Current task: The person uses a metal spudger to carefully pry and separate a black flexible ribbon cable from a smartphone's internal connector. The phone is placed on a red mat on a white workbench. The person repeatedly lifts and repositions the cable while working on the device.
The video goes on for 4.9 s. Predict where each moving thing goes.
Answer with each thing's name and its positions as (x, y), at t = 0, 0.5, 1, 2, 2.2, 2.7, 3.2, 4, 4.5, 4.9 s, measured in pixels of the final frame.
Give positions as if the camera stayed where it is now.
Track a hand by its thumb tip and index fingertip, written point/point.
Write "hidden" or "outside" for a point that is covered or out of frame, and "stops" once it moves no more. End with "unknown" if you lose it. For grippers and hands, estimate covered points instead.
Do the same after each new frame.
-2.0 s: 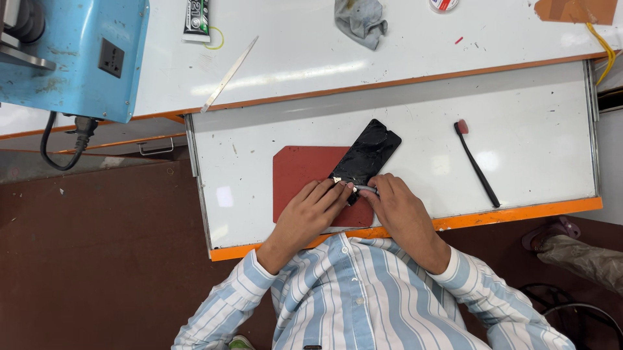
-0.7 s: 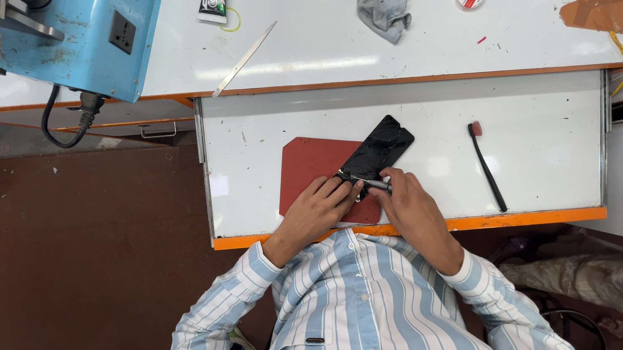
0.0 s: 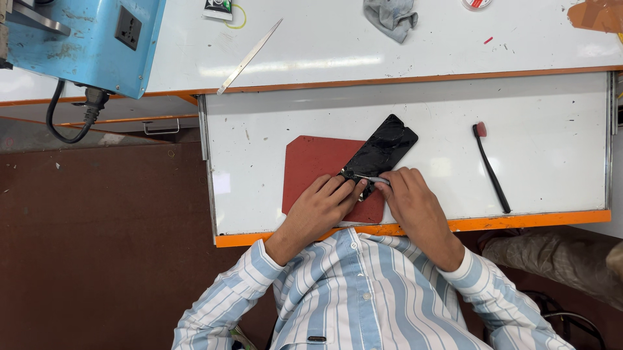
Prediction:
grey metal spudger: (377, 180) (375, 178) (375, 179) (381, 180) (378, 174) (381, 175) (382, 172) (401, 165) (398, 194) (397, 210)
left hand: (346, 203)/(363, 182) (346, 202)/(362, 183) (346, 201)/(362, 182) (355, 183)/(362, 170) (366, 181)/(367, 168) (370, 183)/(370, 166) (371, 178)/(370, 164) (355, 170)/(355, 158) (391, 188)/(394, 181) (391, 210)/(391, 201)
right hand: (378, 187)/(383, 174) (375, 185)/(381, 171) (377, 184)/(381, 170) (380, 186)/(384, 170) (378, 183)/(381, 169) (378, 184)/(379, 167) (378, 181)/(384, 168) (401, 170)/(396, 165) (407, 183)/(386, 200) (414, 200)/(389, 222)

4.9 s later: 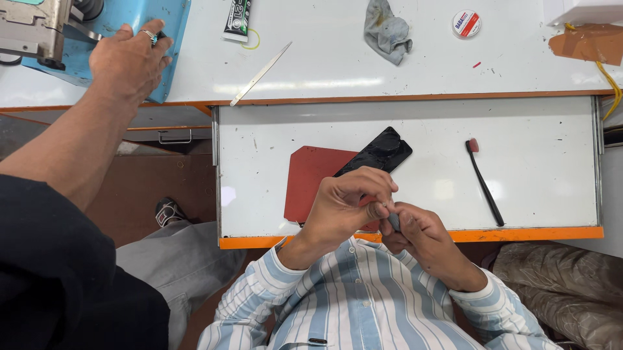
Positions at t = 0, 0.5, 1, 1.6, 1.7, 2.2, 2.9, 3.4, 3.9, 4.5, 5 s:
grey metal spudger: (394, 221) (386, 228) (401, 172) (388, 163) (399, 162) (396, 182) (379, 200) (378, 202) (382, 202) (384, 196) (391, 194)
left hand: (387, 216)/(387, 208) (352, 197)/(358, 188) (277, 149)/(298, 117) (404, 215)/(411, 209) (372, 199)/(378, 190) (305, 149)/(306, 135) (354, 216)/(363, 192) (352, 218)/(362, 192) (352, 216)/(362, 191) (359, 207)/(362, 188) (355, 202)/(354, 175)
right hand: (410, 211)/(387, 232) (402, 222)/(388, 246) (412, 169)/(392, 187) (393, 162)/(377, 174) (408, 160)/(388, 172) (398, 187)/(397, 179) (381, 209)/(383, 199) (374, 209)/(378, 202) (374, 206)/(380, 193) (381, 201)/(387, 191) (389, 201)/(390, 190)

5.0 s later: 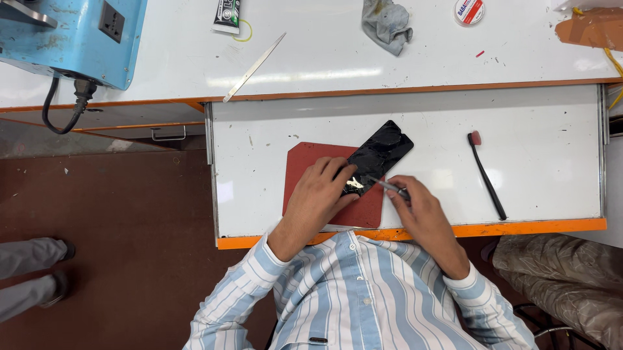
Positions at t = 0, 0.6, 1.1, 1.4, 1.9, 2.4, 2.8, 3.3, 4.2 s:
grey metal spudger: (391, 188) (386, 189) (392, 185) (387, 196) (387, 202) (386, 192) (381, 197) (389, 189) (392, 182)
left hand: (354, 197)/(353, 169) (347, 210)/(364, 187) (354, 211)/(369, 191) (356, 214)/(364, 196) (356, 217)/(367, 194) (361, 216)/(369, 188) (359, 214)/(366, 186) (359, 214)/(371, 187) (361, 210)/(366, 184)
right hand: (389, 195)/(390, 184) (388, 196)/(388, 185) (393, 194)/(391, 179) (387, 203)/(390, 191) (384, 209)/(387, 199) (384, 200)/(386, 189) (374, 201)/(379, 191) (394, 197)/(391, 183) (394, 189)/(398, 176)

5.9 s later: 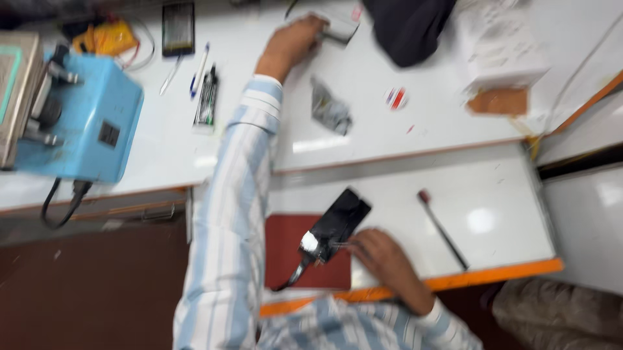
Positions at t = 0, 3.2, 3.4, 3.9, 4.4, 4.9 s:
grey metal spudger: (350, 244) (357, 238) (361, 238) stops
black phone screen with ribbon cable: (336, 225) (336, 225) (336, 225) (348, 211) stops
left hand: (334, 35)/outside (359, 125)/(356, 109) (321, 209)/(319, 202) (331, 251)/(338, 235) (331, 257)/(342, 240) (332, 258)/(341, 241)
right hand: (349, 249)/(353, 242) (355, 244)/(358, 233) (356, 243)/(361, 232) (361, 244)/(364, 230) stops

